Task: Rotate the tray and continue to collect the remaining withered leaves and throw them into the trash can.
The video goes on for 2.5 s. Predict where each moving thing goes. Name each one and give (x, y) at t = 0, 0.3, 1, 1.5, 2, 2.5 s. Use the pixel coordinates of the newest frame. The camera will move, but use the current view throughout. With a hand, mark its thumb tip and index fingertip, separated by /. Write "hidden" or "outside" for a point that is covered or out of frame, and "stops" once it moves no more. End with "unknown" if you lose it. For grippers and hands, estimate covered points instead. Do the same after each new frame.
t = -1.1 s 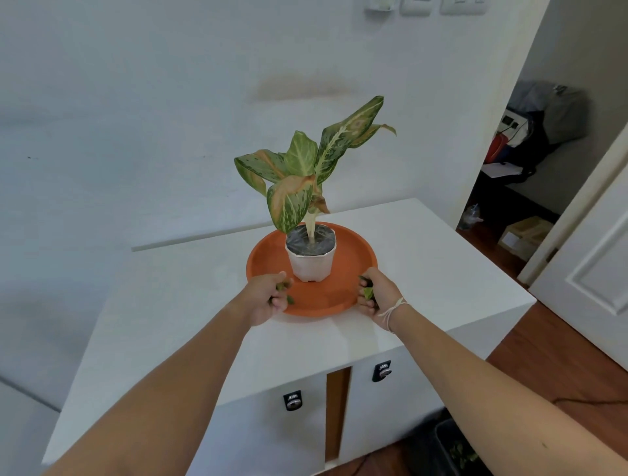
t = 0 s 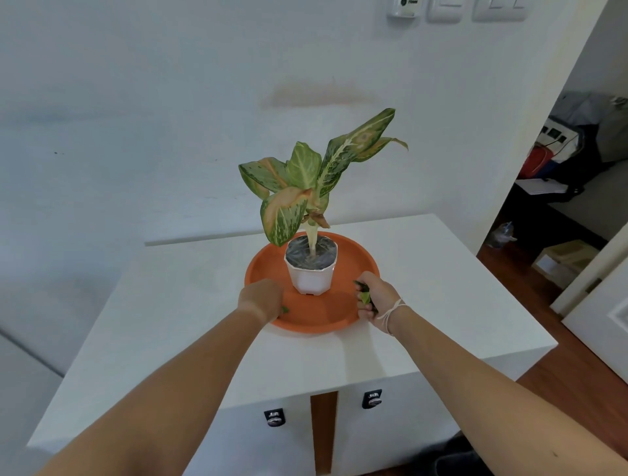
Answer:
small bunch of withered leaf scraps: (284, 310) (284, 307) (330, 278) (465, 298) (610, 408) (540, 473)
bunch of green and dark leaves: (365, 294) (365, 294) (381, 295) (499, 331) outside outside
left hand: (283, 305)/(278, 290) (285, 299)/(270, 304) (331, 283)/(330, 289) (466, 304)/(456, 308) (610, 413)/(612, 419) (535, 469)/(544, 474)
right hand: (358, 284)/(361, 291) (357, 283)/(361, 290) (374, 284)/(380, 292) (492, 315)/(499, 324) outside outside

